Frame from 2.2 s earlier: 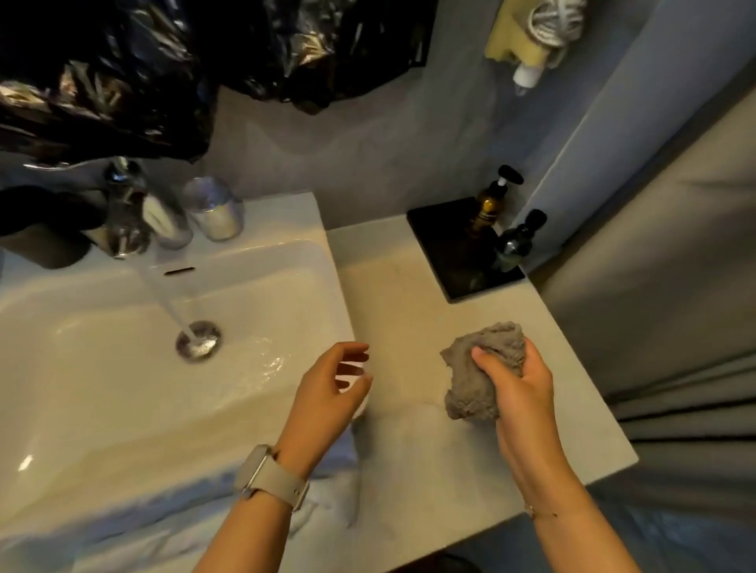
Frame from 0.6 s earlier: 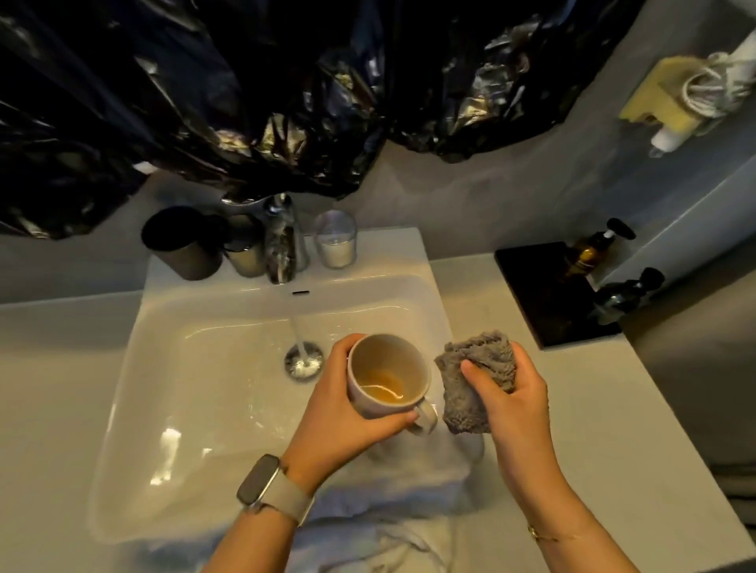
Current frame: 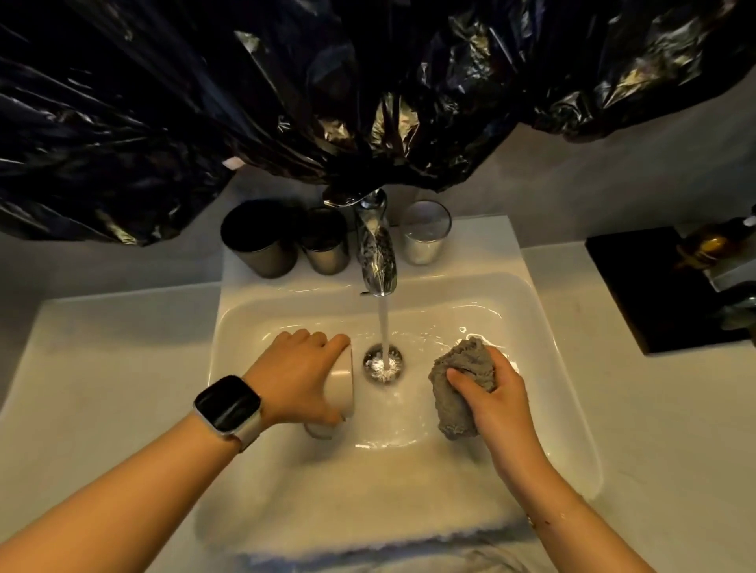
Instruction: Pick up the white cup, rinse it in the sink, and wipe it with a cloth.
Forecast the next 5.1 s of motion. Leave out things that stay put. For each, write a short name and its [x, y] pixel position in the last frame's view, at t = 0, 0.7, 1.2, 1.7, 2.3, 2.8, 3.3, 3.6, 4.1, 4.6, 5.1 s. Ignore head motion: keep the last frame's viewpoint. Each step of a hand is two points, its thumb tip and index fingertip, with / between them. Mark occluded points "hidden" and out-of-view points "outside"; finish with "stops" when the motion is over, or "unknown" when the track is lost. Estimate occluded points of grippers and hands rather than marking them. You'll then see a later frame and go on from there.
white ceramic cup: [335, 385] [360, 354] [393, 329] [381, 330] [367, 328] [357, 324] [356, 330] [345, 325] [343, 322] [337, 329] [351, 340]
gray cloth: [461, 386] [466, 382] [436, 351] [432, 358] [404, 337] [393, 337] [373, 345] [377, 340] [372, 341] [365, 345] [379, 350]
left hand: [345, 416]/[348, 346] [376, 399]/[365, 316] [412, 364]/[386, 290] [353, 305]/[387, 315] [355, 310]/[357, 315] [378, 306]/[360, 304] [344, 300]/[354, 316] [349, 320]/[345, 306] [342, 317]/[345, 303] [338, 328]/[335, 311] [326, 309]/[344, 323]
right hand: [450, 370]/[457, 352] [469, 345]/[458, 355] [414, 336]/[432, 338] [406, 326]/[412, 338] [432, 305]/[402, 316] [381, 372]/[369, 340] [358, 369]/[353, 347] [360, 337]/[356, 319] [354, 339]/[350, 322] [352, 336]/[346, 328] [368, 372]/[373, 344]

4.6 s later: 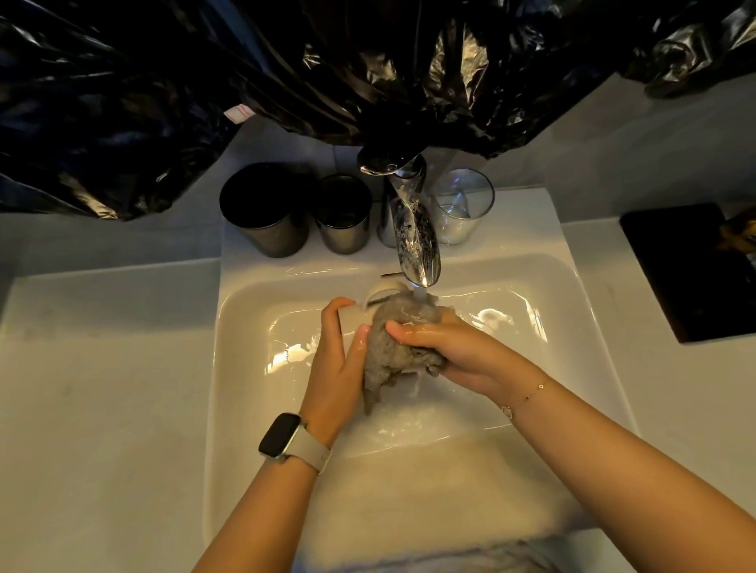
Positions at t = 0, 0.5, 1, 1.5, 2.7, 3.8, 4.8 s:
white ceramic cup: [364, 321] [374, 331] [378, 336] [379, 340] [391, 366] [388, 361] [371, 370]
gray cloth: [399, 343] [412, 346] [416, 344] [417, 350] [441, 335] [427, 319] [469, 364]
left hand: [366, 321]/[360, 301] [348, 297]/[365, 310] [365, 295]/[369, 305] [360, 308]/[367, 317] [382, 311]/[385, 331] [384, 297]/[387, 320] [343, 333]/[359, 346]
right hand: [385, 332]/[375, 321] [398, 371]/[407, 340] [405, 361]/[399, 335] [407, 352]/[407, 344] [439, 316]/[411, 311] [399, 305]/[403, 322] [483, 368]/[494, 363]

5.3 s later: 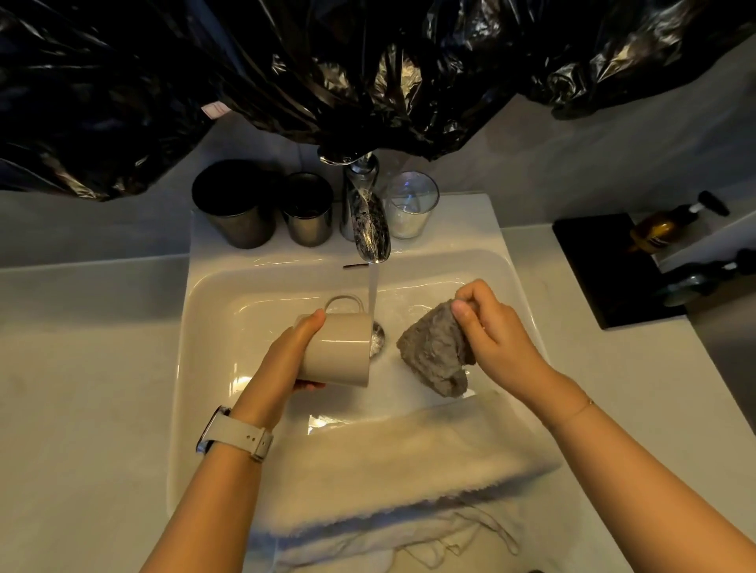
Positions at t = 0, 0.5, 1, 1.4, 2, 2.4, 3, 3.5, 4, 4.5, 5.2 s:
white ceramic cup: [337, 348] [354, 355] [359, 344] [352, 339] [338, 311] [336, 315] [335, 324] [339, 306] [342, 326] [349, 330] [344, 317]
gray cloth: [436, 347] [441, 331] [367, 294] [395, 319] [383, 333] [379, 340] [380, 342] [367, 349] [405, 325] [392, 335] [388, 327]
left hand: [320, 309]/[330, 322] [343, 314]/[342, 322] [365, 297]/[356, 315] [361, 295]/[356, 308] [343, 291]/[335, 288] [344, 293]/[333, 288] [339, 303]/[327, 290] [318, 299]/[344, 306] [337, 313]/[325, 303] [364, 329]/[332, 307] [351, 307]/[333, 295]
right hand: [451, 301]/[453, 312] [431, 299]/[444, 309] [372, 296]/[370, 300] [368, 301]/[367, 287] [366, 288]/[360, 302] [364, 298]/[356, 304] [360, 283]/[353, 305] [371, 315]/[366, 311] [417, 292]/[391, 297] [364, 291]/[362, 281] [361, 282]/[353, 273]

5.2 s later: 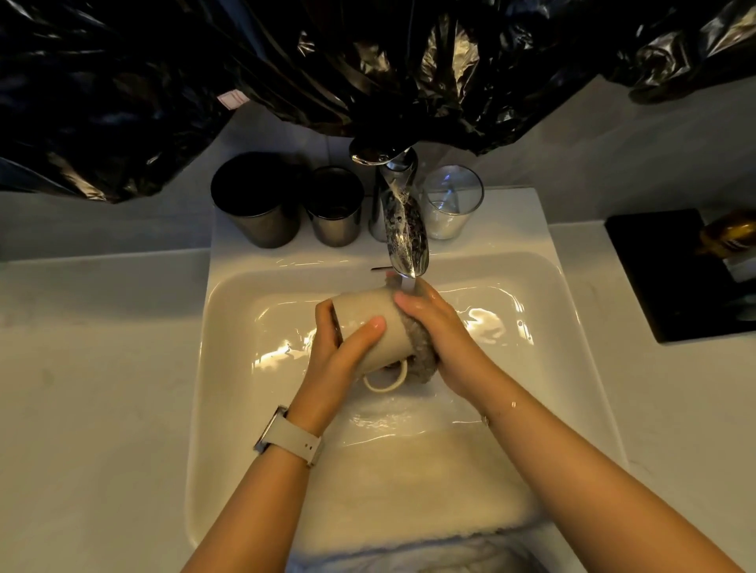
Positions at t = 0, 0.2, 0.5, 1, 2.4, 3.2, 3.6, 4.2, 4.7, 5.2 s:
white ceramic cup: [372, 331] [373, 327] [367, 339] [377, 321] [368, 330] [376, 320] [373, 318] [396, 323] [373, 314] [373, 318]
gray cloth: [421, 345] [420, 364] [409, 322] [406, 360] [403, 364] [403, 377] [472, 332] [448, 331] [426, 345] [429, 342]
left hand: [381, 323]/[361, 304] [383, 331]/[354, 300] [350, 288]/[378, 309] [366, 290]/[349, 273] [374, 315]/[351, 310] [407, 348]/[354, 293] [399, 359]/[359, 285] [417, 362]/[401, 282] [342, 284]/[371, 290] [358, 282]/[376, 296]
right hand: [392, 293]/[383, 282] [380, 285]/[373, 298] [385, 327]/[398, 292] [401, 292]/[390, 288] [407, 287]/[387, 292] [438, 291]/[388, 299] [494, 289]/[450, 303] [408, 311]/[416, 296] [398, 316]/[416, 316] [395, 326]/[402, 304]

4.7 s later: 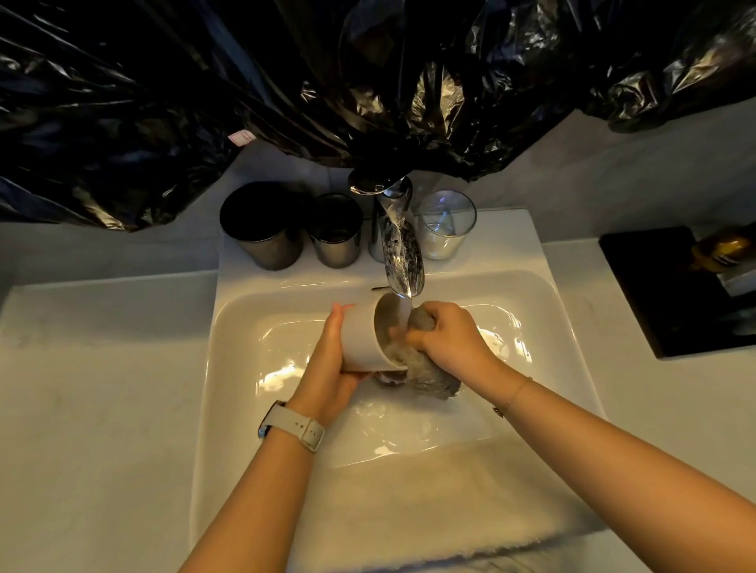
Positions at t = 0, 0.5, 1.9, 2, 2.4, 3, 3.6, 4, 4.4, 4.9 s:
white ceramic cup: [373, 333] [373, 337] [363, 359] [366, 361] [381, 346] [352, 342] [363, 340] [363, 344] [375, 344] [389, 339]
gray cloth: [425, 363] [428, 360] [442, 356] [427, 361] [405, 372] [381, 352] [393, 354] [388, 355] [445, 360] [449, 394]
left hand: [342, 304]/[371, 309] [358, 302]/[376, 315] [335, 328]/[350, 340] [342, 326]/[356, 341] [368, 308]/[362, 318] [328, 310]/[364, 330] [342, 307]/[354, 314] [340, 310]/[355, 320] [348, 319]/[370, 330] [358, 322]/[390, 329]
right hand: [397, 334]/[415, 334] [394, 345]/[401, 323] [441, 328]/[422, 320] [435, 335]/[412, 325] [375, 376]/[378, 355] [356, 375]/[372, 361] [359, 364]/[374, 358] [362, 381]/[376, 369] [420, 354]/[420, 336] [412, 348]/[415, 356]

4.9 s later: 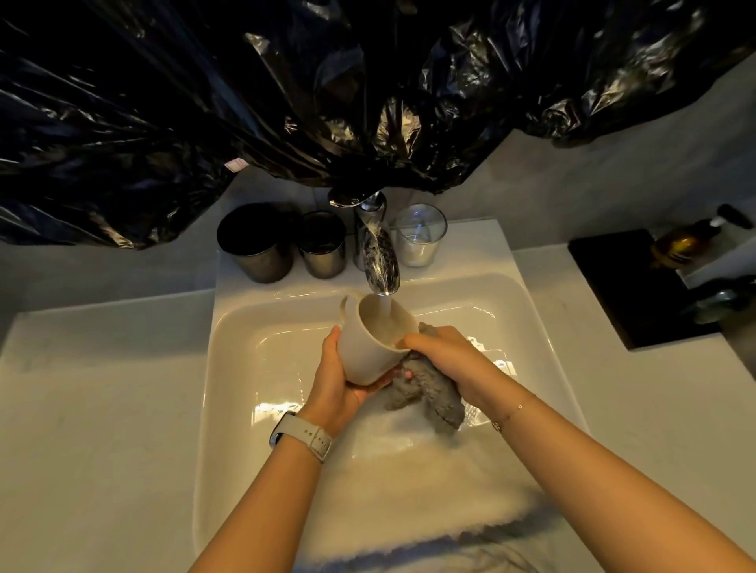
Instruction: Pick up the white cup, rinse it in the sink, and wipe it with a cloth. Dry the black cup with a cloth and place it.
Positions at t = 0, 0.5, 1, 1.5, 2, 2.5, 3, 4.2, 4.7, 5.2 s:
white ceramic cup: [374, 339] [389, 341] [399, 355] [422, 387] [429, 396] [388, 389] [434, 347] [478, 218] stops
gray cloth: [430, 385] [442, 380] [454, 389] [502, 419] [509, 406] [528, 404] [562, 394] [565, 326] [564, 345] [504, 411]
chrome faucet lever: [354, 196] [354, 196] [357, 200] [345, 215] stops
left hand: [345, 325]/[376, 331] [332, 280]/[328, 241] [343, 272]/[345, 210] [378, 364]/[392, 353] [415, 349]/[410, 349] [403, 335]/[397, 341] [430, 336]/[435, 329] [475, 245]/[481, 241] [508, 329]/[501, 305] [455, 349]/[459, 359]
right hand: [395, 345]/[399, 353] [416, 339]/[425, 356] [424, 343]/[435, 357] [452, 375]/[466, 383] [472, 357]/[470, 373] [495, 360]/[506, 373] [536, 352]/[543, 365] [545, 288]/[538, 295] [569, 314]/[549, 316] [531, 408]/[503, 361]

